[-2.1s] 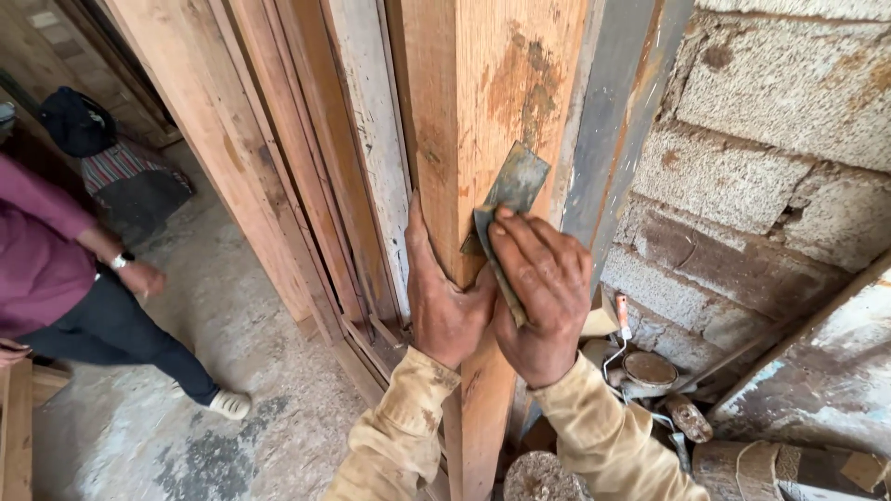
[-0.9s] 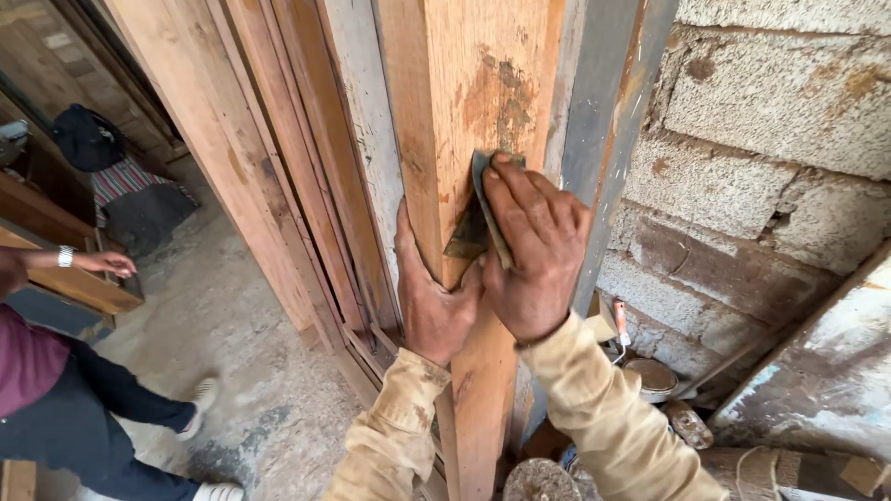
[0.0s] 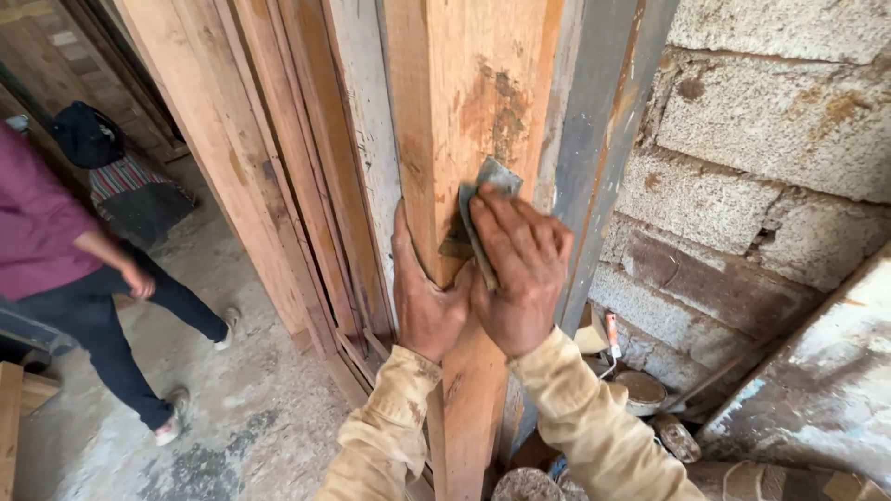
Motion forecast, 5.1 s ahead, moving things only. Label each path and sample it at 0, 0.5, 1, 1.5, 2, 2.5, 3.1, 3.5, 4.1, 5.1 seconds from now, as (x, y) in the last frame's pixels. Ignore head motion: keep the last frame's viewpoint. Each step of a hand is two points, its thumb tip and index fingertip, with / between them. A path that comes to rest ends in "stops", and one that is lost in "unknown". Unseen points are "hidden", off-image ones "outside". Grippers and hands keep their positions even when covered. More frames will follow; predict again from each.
dark metal scraper blade: (476, 235) (497, 232) (491, 263) (500, 217) (480, 249) (482, 227) (510, 286) (487, 293) (482, 289) (482, 261)
right hand: (482, 240)/(479, 198) (494, 246)/(498, 209) (486, 260)/(493, 227) (498, 234)/(503, 201) (484, 232)/(482, 200) (496, 233)/(483, 194) (512, 277)/(506, 255) (495, 300)/(488, 261) (489, 291)/(482, 256) (492, 245)/(480, 220)

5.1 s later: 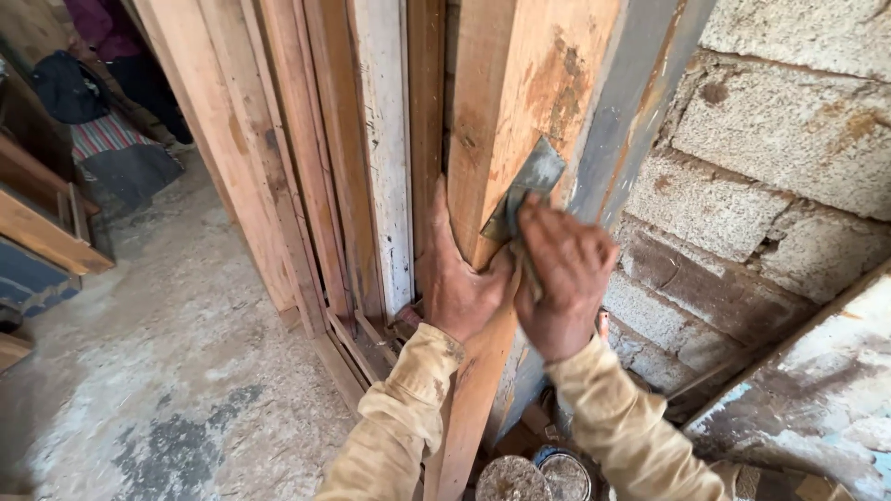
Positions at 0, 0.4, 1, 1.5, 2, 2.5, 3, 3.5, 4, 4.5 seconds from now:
stained metal scraper blade: (525, 188) (528, 199) (517, 203) (527, 207) (547, 232) (583, 285) (566, 297) (539, 268) (528, 252) hidden
dark metal scraper blade: (522, 246) (594, 241) (551, 205) (574, 212) (622, 256) (659, 288) (633, 288) (642, 292) (595, 307) (461, 407)
left hand: (510, 250)/(434, 182) (510, 251)/(431, 186) (511, 251)/(442, 200) (524, 253)/(487, 224) (517, 283)/(509, 290) (578, 342)/(574, 348) (525, 343)/(524, 336) (508, 316)/(510, 309) (498, 294)/(497, 293) (535, 415)/(533, 400)
right hand: (531, 231)/(526, 204) (584, 227)/(580, 198) (554, 219)/(560, 172) (573, 228)/(576, 186) (612, 263)/(604, 237) (641, 297)/(629, 289) (620, 294)/(613, 287) (649, 291)/(631, 276) (590, 315)/(588, 286) (482, 378)/(452, 353)

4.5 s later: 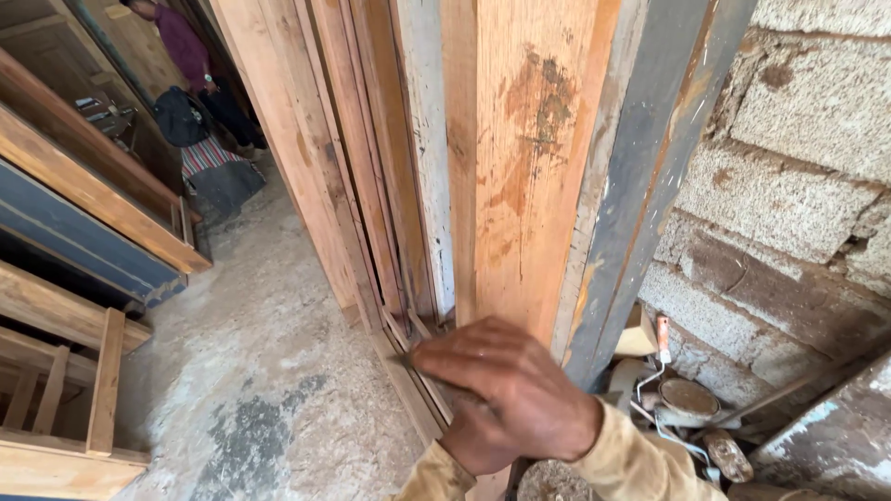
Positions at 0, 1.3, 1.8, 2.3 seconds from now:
dark metal scraper blade: (443, 385) (507, 309) (500, 296) (503, 299)
left hand: (539, 405)/(540, 391) (487, 255)/(451, 238) (492, 244)/(450, 194) (492, 245)/(450, 197)
right hand: (466, 361)/(435, 336) (507, 309)/(508, 277) (496, 301)/(504, 264) (499, 304)/(504, 267)

